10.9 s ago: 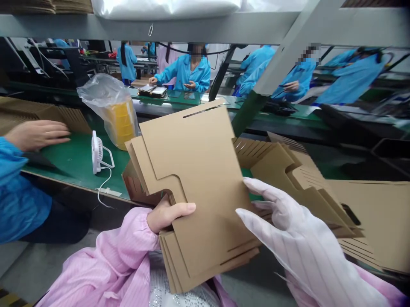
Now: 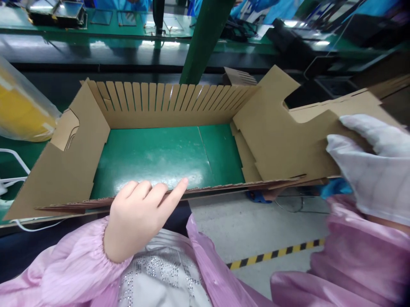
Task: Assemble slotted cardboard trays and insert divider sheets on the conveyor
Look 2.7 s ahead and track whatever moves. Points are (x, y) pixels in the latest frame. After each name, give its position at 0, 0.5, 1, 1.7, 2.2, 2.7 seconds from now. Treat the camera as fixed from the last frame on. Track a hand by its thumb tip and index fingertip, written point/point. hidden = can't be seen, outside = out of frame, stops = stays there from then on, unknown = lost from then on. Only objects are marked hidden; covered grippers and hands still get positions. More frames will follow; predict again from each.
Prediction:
notched cardboard divider sheet: hidden hidden (286, 135) (282, 135) (273, 134) (268, 134)

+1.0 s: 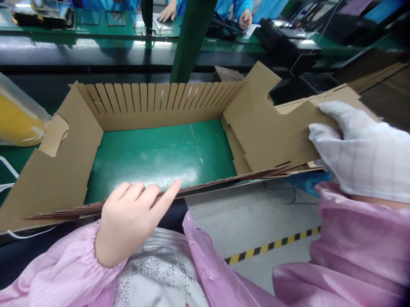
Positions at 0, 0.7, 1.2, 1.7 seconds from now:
notched cardboard divider sheet: (272, 130) (269, 130) (260, 129) (255, 129)
right hand: (309, 127)/(319, 107) (314, 125)/(317, 109) (293, 135)/(298, 123) (283, 112)/(288, 110)

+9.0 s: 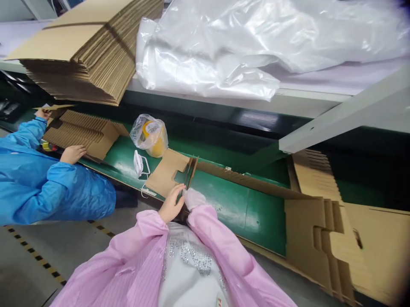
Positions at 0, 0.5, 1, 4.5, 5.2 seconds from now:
left hand: (182, 198)/(185, 188) (188, 211)/(183, 189) (185, 205)/(184, 190) (178, 190)/(179, 180) (188, 220)/(190, 190)
right hand: (184, 193)/(186, 196) (189, 174)/(192, 176) (194, 220)/(195, 210) (320, 231)/(329, 235) (216, 200)/(222, 185)

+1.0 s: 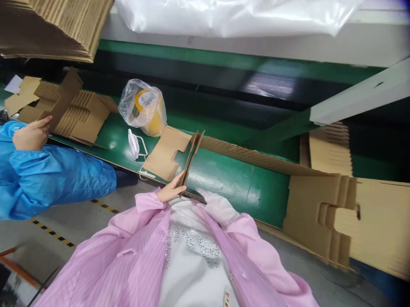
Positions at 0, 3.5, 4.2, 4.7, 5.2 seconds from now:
notched cardboard divider sheet: (191, 160) (192, 148) stops
left hand: (187, 187)/(185, 171) (179, 172)/(179, 160) (189, 200)/(191, 171) (185, 189)/(188, 182) (186, 181)/(186, 184)
right hand: (196, 201)/(196, 190) (327, 206)/(334, 207) (222, 182)/(229, 165) (193, 180)/(204, 164) (204, 180)/(199, 163)

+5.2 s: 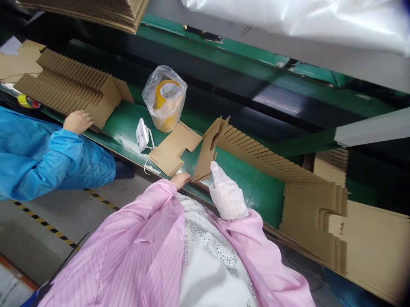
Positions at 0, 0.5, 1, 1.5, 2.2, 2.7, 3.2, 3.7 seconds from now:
notched cardboard divider sheet: (211, 152) (209, 153) (209, 152) (211, 152) (210, 154) (216, 154) (220, 153) (221, 144)
right hand: (217, 183)/(214, 164) (207, 172)/(209, 168) (207, 171)/(210, 163) (208, 173)/(208, 177) (212, 176)/(205, 177) (234, 163)/(221, 166) (237, 160)/(225, 164) (208, 173)/(200, 170)

